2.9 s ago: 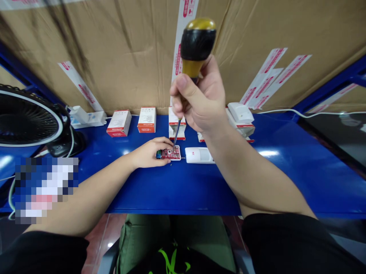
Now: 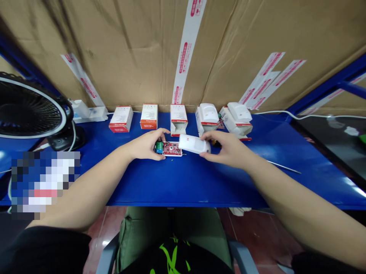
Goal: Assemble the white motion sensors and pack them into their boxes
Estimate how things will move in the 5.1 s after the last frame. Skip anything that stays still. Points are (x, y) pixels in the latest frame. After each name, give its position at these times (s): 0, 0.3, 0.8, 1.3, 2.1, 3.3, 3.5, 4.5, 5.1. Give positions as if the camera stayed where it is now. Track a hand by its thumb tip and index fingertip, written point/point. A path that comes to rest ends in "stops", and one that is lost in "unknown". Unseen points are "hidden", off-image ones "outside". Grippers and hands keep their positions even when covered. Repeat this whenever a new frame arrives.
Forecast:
white motion sensor casing: (194, 145) (173, 145) (169, 147) (169, 147) (158, 153) (168, 152) (169, 151) (172, 151) (172, 152)
left hand: (163, 158)/(170, 135) (163, 158)/(171, 133) (164, 156)/(171, 141) (164, 156)/(172, 142) (160, 146)/(159, 144) (169, 161)/(180, 152) (167, 159)/(175, 148) (176, 156)/(176, 149) (178, 154)/(172, 150)
right hand: (200, 153)/(199, 143) (179, 154)/(177, 144) (174, 155)/(170, 144) (173, 155)/(167, 145) (174, 161)/(172, 162) (180, 158)/(183, 153) (180, 155)/(182, 154) (184, 147)/(180, 152) (180, 148)/(182, 150)

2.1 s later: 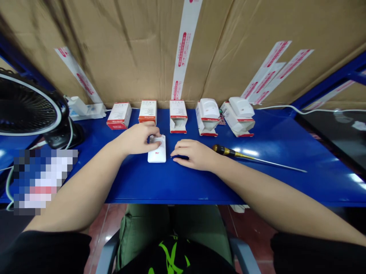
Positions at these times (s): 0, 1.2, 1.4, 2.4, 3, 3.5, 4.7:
white motion sensor casing: (157, 150) (166, 149) (167, 148) (170, 148) (170, 149) (173, 146) (172, 142)
left hand: (159, 143)/(158, 141) (168, 158)/(178, 148) (165, 156)/(174, 144) (175, 152)/(174, 146) (176, 150)/(171, 147) (179, 153)/(177, 144) (179, 149)/(179, 139)
right hand: (173, 158)/(171, 159) (179, 154)/(181, 149) (178, 151)/(180, 150) (183, 143)/(179, 148) (179, 145)/(180, 146) (179, 142)/(183, 140) (181, 137)/(186, 136)

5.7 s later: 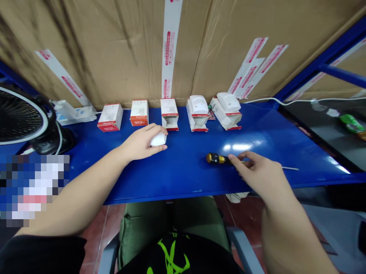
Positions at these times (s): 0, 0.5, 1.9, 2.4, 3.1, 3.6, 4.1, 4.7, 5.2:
black and yellow screwdriver: (234, 161) (248, 170) (206, 138) (205, 139) (206, 138) (207, 140) (209, 140) (209, 140) (208, 143)
white motion sensor casing: (158, 139) (157, 137) (152, 142) (153, 143) (152, 144) stops
left hand: (166, 147)/(166, 137) (164, 146)/(163, 134) (157, 145)/(164, 139) (157, 146)/(165, 141) (156, 147)/(163, 141) (155, 149)/(161, 143) (155, 149)/(162, 143) (157, 150)/(163, 145) (158, 149)/(165, 144)
right hand: (226, 154)/(236, 164) (232, 160)/(243, 168) (203, 142)/(208, 146) (203, 142)/(208, 146) (207, 141)/(202, 142) (207, 141)/(207, 145) (206, 142)/(210, 144) (205, 141)/(210, 144) (203, 144)/(213, 150)

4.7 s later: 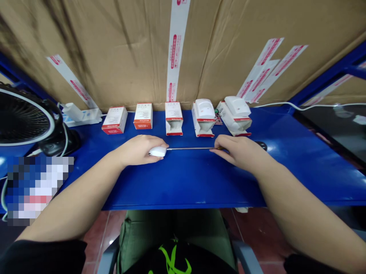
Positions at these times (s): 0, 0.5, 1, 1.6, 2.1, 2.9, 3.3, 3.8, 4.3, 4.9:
black and yellow screwdriver: (215, 148) (214, 152) (219, 154) (224, 156) (254, 161) stops
clear plastic bag: hidden hidden hidden hidden hidden hidden hidden hidden (178, 125) (181, 136)
left hand: (160, 156)/(166, 150) (161, 155)/(168, 149) (164, 159)/(169, 150) (167, 147)/(170, 141) (172, 126)/(178, 116) (163, 127)/(175, 116) (162, 127)/(177, 116) (163, 127)/(177, 116) (165, 130)/(177, 116) (173, 149)/(173, 127)
right hand: (211, 148)/(216, 152) (208, 152)/(219, 158) (210, 155)/(222, 158) (214, 158)/(221, 155) (217, 151)/(219, 148) (170, 139)/(171, 132) (157, 143)/(165, 135) (162, 139)/(164, 134) (182, 129)/(182, 129) (197, 130)/(194, 119)

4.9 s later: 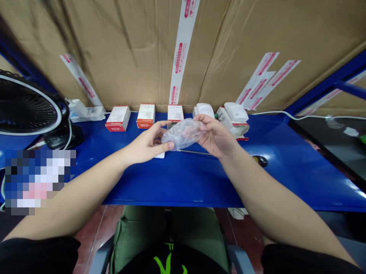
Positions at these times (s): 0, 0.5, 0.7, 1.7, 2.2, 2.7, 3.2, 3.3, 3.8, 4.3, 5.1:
clear plastic bag: (182, 135) (173, 138) (176, 138) (174, 129) (175, 137) (172, 134) (170, 134) (170, 134) (173, 129) (170, 128) (175, 141)
left hand: (174, 146)/(175, 126) (168, 140)/(164, 137) (167, 139)/(163, 138) (160, 129)/(153, 129) (171, 140)/(157, 135) (166, 130)/(157, 130) (168, 136)/(166, 133) (167, 138)/(168, 135) (168, 141)/(169, 138) (165, 142)/(168, 144) (163, 145)/(172, 125)
right hand: (198, 130)/(196, 120) (181, 144)/(182, 134) (183, 137)/(189, 131) (188, 126)/(198, 125) (176, 138)/(177, 126) (186, 132)/(184, 133) (174, 141)/(166, 136) (175, 141)/(168, 137) (178, 139)/(180, 137) (182, 134)/(175, 135) (176, 144)/(169, 150)

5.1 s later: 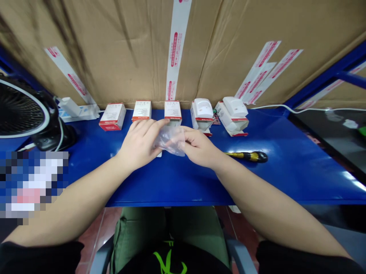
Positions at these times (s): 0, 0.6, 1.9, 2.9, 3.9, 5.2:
white motion sensor casing: (159, 154) hidden (182, 130) (161, 142) (166, 139) (169, 134)
clear plastic bag: (172, 139) (170, 143) (148, 133) (163, 140) (168, 138) (171, 136)
left hand: (160, 143)/(168, 122) (154, 140)/(169, 125) (147, 139)/(145, 125) (173, 157)/(175, 126) (163, 160)/(167, 125) (167, 144)/(162, 127)
right hand: (173, 142)/(165, 149) (162, 156)/(161, 136) (190, 138)/(187, 120) (168, 150)/(166, 140) (179, 138)/(189, 139) (174, 137)/(175, 124)

